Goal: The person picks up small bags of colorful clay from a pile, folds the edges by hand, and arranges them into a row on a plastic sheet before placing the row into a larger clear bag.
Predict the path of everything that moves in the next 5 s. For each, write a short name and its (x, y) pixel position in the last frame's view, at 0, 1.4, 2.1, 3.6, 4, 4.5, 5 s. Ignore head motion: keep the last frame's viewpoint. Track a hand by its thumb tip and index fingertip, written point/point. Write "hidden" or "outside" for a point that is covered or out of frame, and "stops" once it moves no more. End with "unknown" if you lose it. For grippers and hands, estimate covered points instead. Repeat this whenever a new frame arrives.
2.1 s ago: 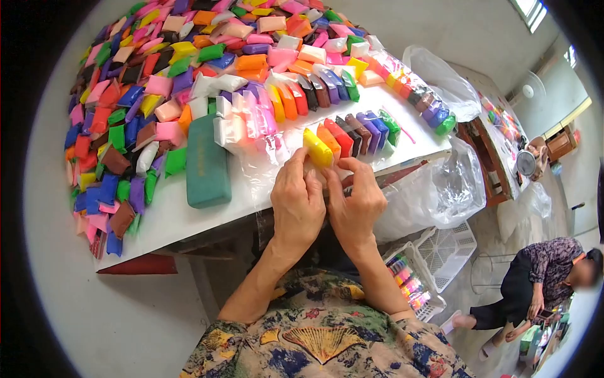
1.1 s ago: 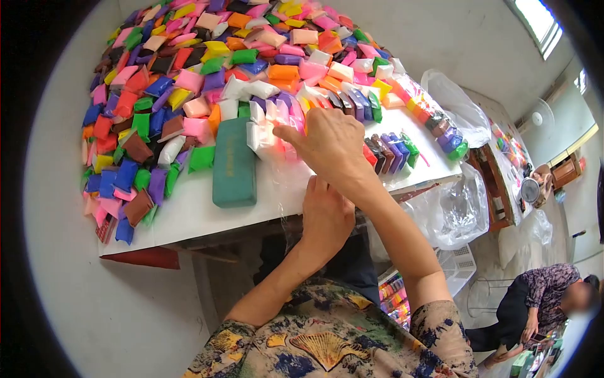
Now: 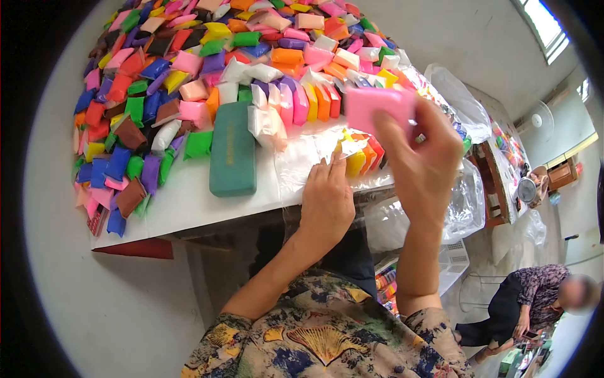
pair of pink clay packets: (379, 111) (340, 159) (334, 153) (337, 145) stops
pair of white and peach clay packets: (267, 127) (267, 127) (267, 127) (257, 117) (256, 116) (367, 172) (355, 172)
long clear plastic bag: (340, 168) (346, 166) (345, 167) (355, 168) (357, 170) (349, 178) (356, 175)
left hand: (343, 185)/(340, 148) (327, 187)/(323, 154) (322, 184)/(316, 149) (356, 190)/(348, 170) (354, 189)/(345, 167) (327, 189)/(314, 139) (316, 182)/(319, 140)
right hand: (379, 114)/(396, 103) (336, 176)/(361, 165) (341, 180)/(347, 175) (257, 130)/(275, 127) (258, 125)/(276, 120) (372, 178)/(378, 157) (360, 180)/(364, 165)

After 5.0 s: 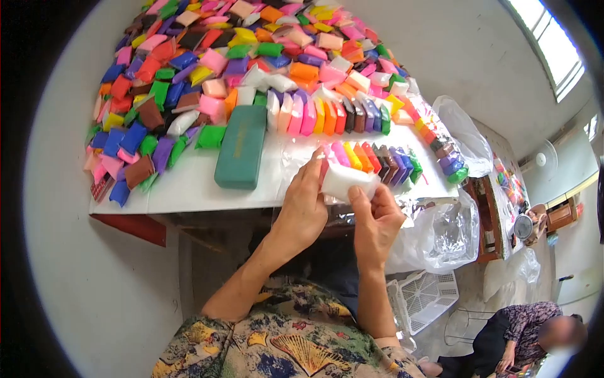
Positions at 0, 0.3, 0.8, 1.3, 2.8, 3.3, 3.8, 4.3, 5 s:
pair of white and peach clay packets: (349, 182) (347, 181) (333, 184) (313, 175) (303, 152) (304, 151) (304, 151) (305, 150) (309, 148)
left hand: (313, 187)/(320, 149) (316, 187)/(320, 156) (318, 208)/(308, 163) (308, 223)/(303, 180) (285, 210)/(285, 210) (287, 211)/(279, 202) (313, 189)/(289, 147) (304, 178)/(284, 144) (305, 171)/(294, 150)
right hand: (353, 188)/(358, 177) (346, 189)/(360, 178) (334, 196)/(357, 179) (312, 188)/(334, 169) (294, 170)/(317, 180) (301, 180)/(325, 187) (447, 185)/(458, 181) (409, 183)/(423, 163) (400, 181)/(419, 163)

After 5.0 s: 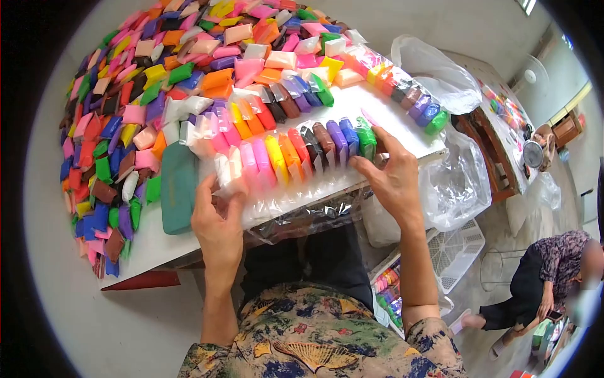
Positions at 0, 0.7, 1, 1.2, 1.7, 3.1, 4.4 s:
pair of white and peach clay packets: (228, 169) (232, 173) (233, 173) (233, 173) hidden (237, 180) (237, 180)
long clear plastic bag: (294, 184) (285, 188) (288, 191) (289, 191) (283, 198) (276, 198) (285, 197)
left hand: (238, 192)/(219, 174) (228, 203)/(206, 181) (227, 203)/(220, 191) (230, 206)/(221, 191) (254, 144)/(266, 117) (264, 111)/(267, 139) (314, 114)/(312, 120)
right hand: (355, 160)/(374, 128) (355, 166)/(379, 128) (353, 165)/(375, 131) (353, 165)/(377, 130) (329, 172)/(374, 114) (253, 196)/(265, 116) (336, 159)/(382, 94)

